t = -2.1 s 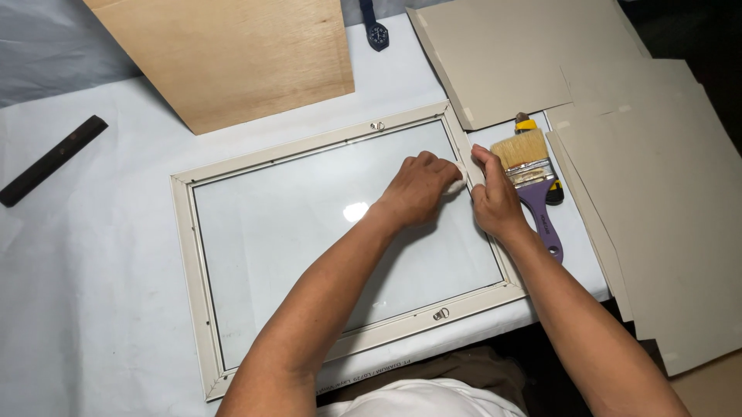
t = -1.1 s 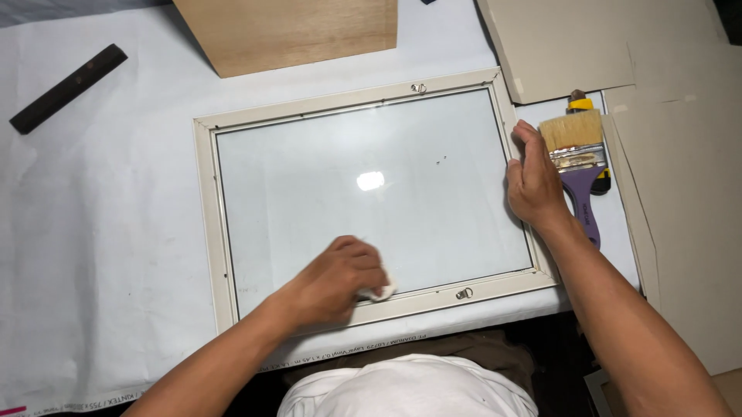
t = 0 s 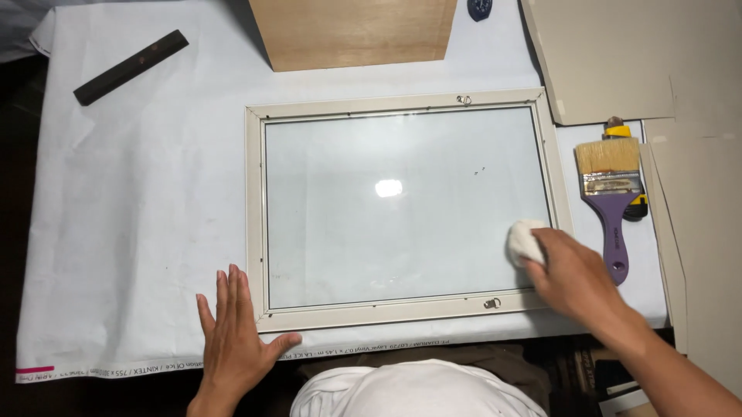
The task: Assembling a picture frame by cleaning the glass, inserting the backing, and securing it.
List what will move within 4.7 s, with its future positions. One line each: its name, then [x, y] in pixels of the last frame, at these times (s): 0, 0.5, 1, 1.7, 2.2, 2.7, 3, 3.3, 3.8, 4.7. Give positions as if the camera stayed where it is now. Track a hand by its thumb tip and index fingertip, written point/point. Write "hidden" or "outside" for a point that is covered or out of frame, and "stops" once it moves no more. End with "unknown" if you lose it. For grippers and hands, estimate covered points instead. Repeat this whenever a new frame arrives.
white cleaning cloth: [526, 243] [277, 277] [534, 222] [372, 214] [466, 177] [330, 189] [531, 131] [351, 134] [280, 235] [426, 138]
left hand: [301, 338]/[238, 275] [301, 328]/[240, 276] [262, 286]/[240, 236] [256, 280]/[243, 236] [302, 165]/[287, 126] [281, 159]/[261, 126] [276, 157]/[257, 123] [268, 159]/[250, 121] [251, 155]/[240, 122] [253, 165]/[245, 124]
right hand: [532, 267]/[534, 233] [280, 299]/[283, 278] [537, 244]/[536, 215] [374, 219]/[365, 201] [463, 202]/[462, 182] [327, 197]/[318, 180] [530, 146]/[528, 136] [347, 158]/[348, 144] [299, 250]/[289, 249] [421, 165]/[422, 140]

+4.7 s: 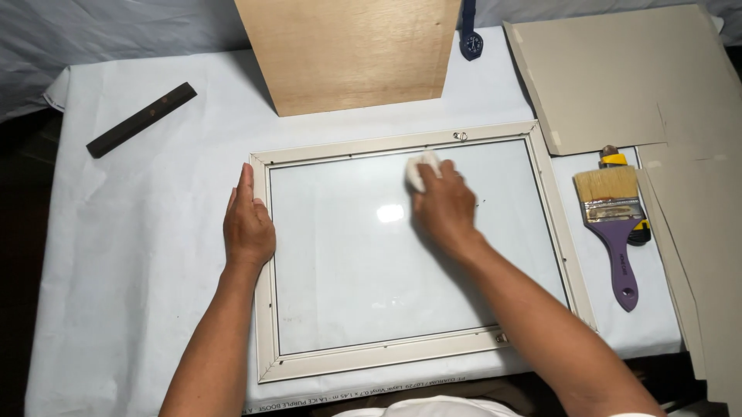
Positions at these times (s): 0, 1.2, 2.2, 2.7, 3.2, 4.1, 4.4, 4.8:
white cleaning cloth: [422, 169] [517, 194] [530, 199] [293, 270] [550, 235] [530, 264] [507, 157] [524, 292]
right hand: [419, 196]/[418, 171] [523, 207]/[526, 190] [529, 218]/[525, 197] [299, 285]/[287, 263] [548, 253]/[546, 231] [551, 284]/[524, 262] [526, 166]/[501, 159] [548, 309]/[521, 295]

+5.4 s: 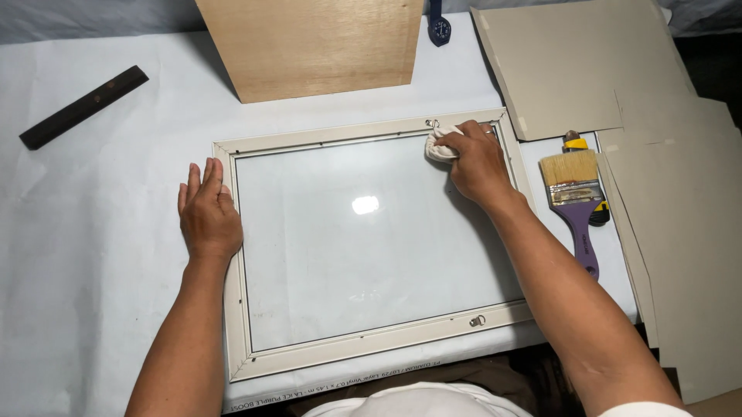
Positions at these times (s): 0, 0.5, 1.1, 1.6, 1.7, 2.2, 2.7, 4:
white cleaning cloth: [444, 144] [455, 296] [406, 181] [396, 237] [381, 185] [383, 281] [340, 164] [305, 227]
right hand: [462, 155]/[440, 148] [474, 305]/[448, 300] [426, 192]/[403, 187] [414, 243]/[393, 239] [399, 193]/[378, 188] [402, 288]/[380, 281] [358, 176]/[336, 167] [318, 232]/[300, 225]

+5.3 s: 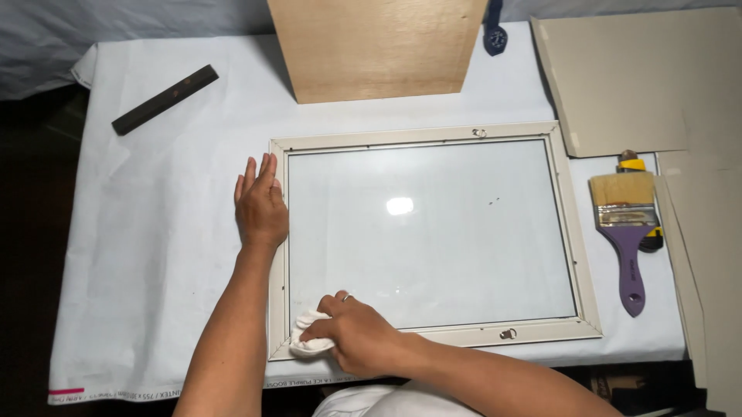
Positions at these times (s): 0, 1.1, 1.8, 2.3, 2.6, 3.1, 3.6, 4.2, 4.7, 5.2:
white cleaning cloth: [312, 332] [548, 169] [303, 198] [531, 204] [485, 205] [309, 249] [558, 265] [306, 282] [545, 179] [353, 266]
right hand: [334, 341]/[309, 339] [544, 193]/[548, 165] [312, 219]/[308, 199] [532, 220]/[531, 198] [483, 221]/[483, 198] [322, 264]/[313, 247] [572, 289]/[554, 263] [319, 290]/[305, 278] [557, 198]/[540, 179] [357, 273]/[346, 266]

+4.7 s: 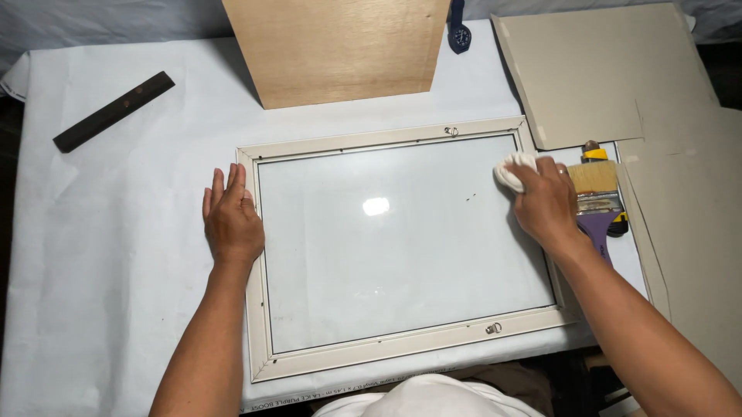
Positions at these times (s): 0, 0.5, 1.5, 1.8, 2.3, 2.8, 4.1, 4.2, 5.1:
white cleaning cloth: [515, 171] [334, 270] [595, 283] [642, 229] [659, 254] stops
wide purple-handled paintbrush: [595, 219] [595, 219] [595, 219] [595, 219] [612, 228] [536, 143] [486, 212] [500, 271] [452, 302]
right hand: [526, 189]/[510, 171] [337, 277]/[326, 271] [588, 292]/[584, 258] [640, 266]/[712, 249] [657, 275]/[665, 260] [559, 141]/[570, 128] [484, 211]/[486, 216] [503, 270]/[505, 282] [452, 306]/[456, 312]

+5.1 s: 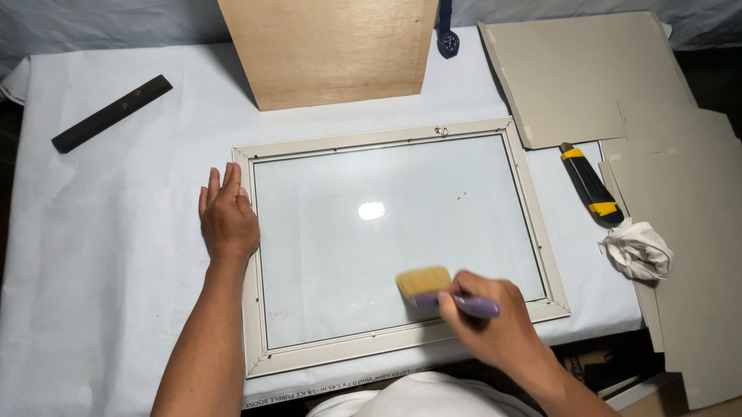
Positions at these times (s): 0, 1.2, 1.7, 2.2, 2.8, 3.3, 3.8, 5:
wide purple-handled paintbrush: [443, 298] [324, 210] [324, 339] [585, 278] [394, 252] [525, 211] [398, 196] [611, 206]
left hand: [238, 193]/[236, 167] [233, 192]/[226, 160] [238, 188]/[222, 161] [235, 193]/[225, 164] [232, 192]/[222, 164] [233, 192]/[224, 163] [229, 191]/[221, 162] [233, 193]/[229, 167]
right hand: [443, 301]/[447, 307] [312, 213]/[323, 216] [323, 364]/[324, 354] [601, 290]/[597, 301] [395, 258]/[386, 257] [512, 216]/[508, 217] [396, 199]/[387, 194] [599, 177]/[613, 204]

